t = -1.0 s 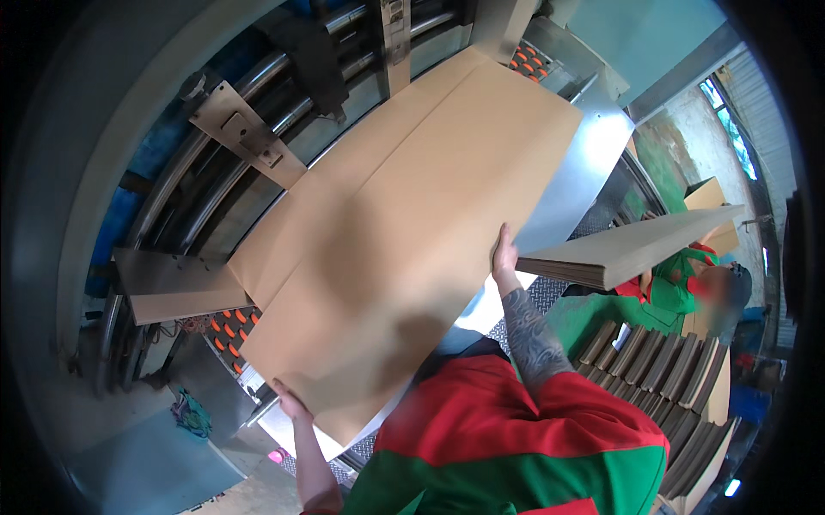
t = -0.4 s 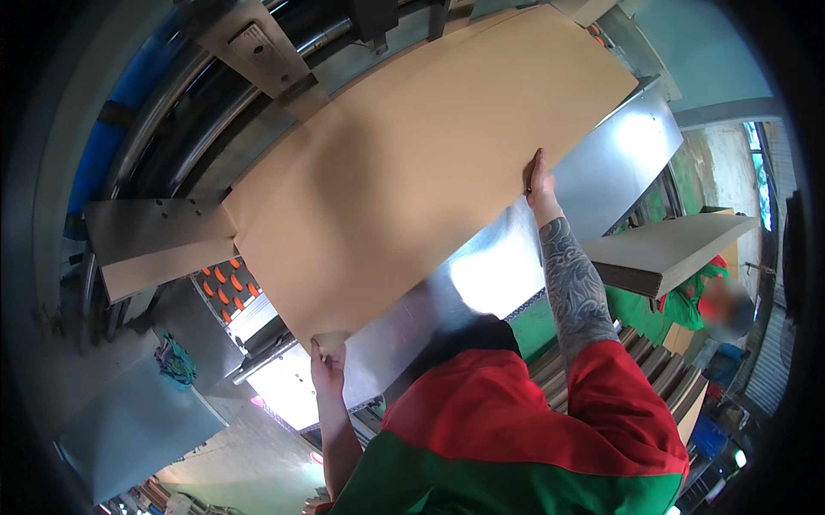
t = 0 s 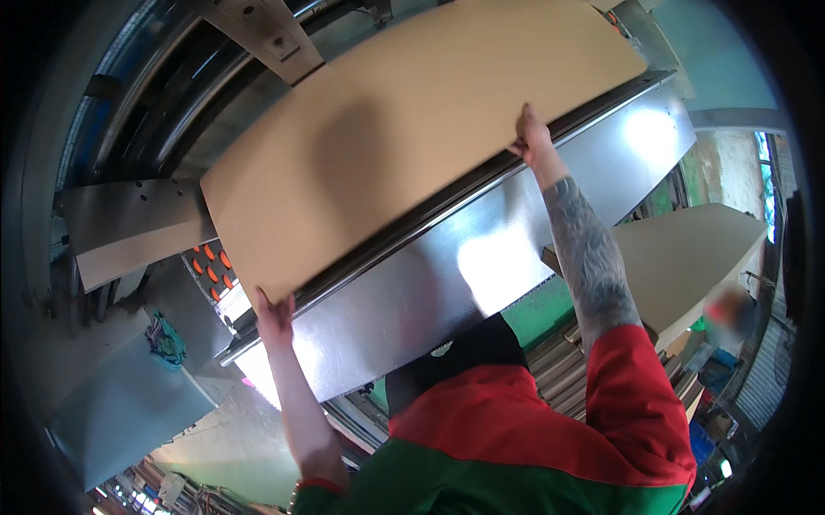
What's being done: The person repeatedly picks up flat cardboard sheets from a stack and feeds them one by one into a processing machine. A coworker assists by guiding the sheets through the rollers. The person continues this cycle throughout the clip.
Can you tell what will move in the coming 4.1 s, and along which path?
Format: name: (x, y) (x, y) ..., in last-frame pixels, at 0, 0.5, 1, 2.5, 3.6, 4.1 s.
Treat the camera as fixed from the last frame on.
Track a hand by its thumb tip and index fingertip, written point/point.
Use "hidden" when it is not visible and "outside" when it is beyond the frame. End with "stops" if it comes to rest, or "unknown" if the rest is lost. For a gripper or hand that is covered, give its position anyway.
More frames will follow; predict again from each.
stack of flat brown cardboard sheets: (400, 144) (403, 140) (407, 132) (418, 104) stops
stack of flat brown cardboard sheets: (670, 268) (670, 268) (670, 268) (471, 330) (522, 287) (526, 289)
left hand: (256, 293)/(266, 286) (262, 271)/(274, 261) (268, 268)/(279, 256) (241, 452)/(234, 403) (242, 452)/(245, 441) (242, 454)/(246, 443)
right hand: (528, 104)/(516, 116) (520, 108)/(520, 118) (509, 102)/(512, 107) (498, 373)/(513, 341) (565, 80)/(556, 89) (566, 80)/(557, 88)

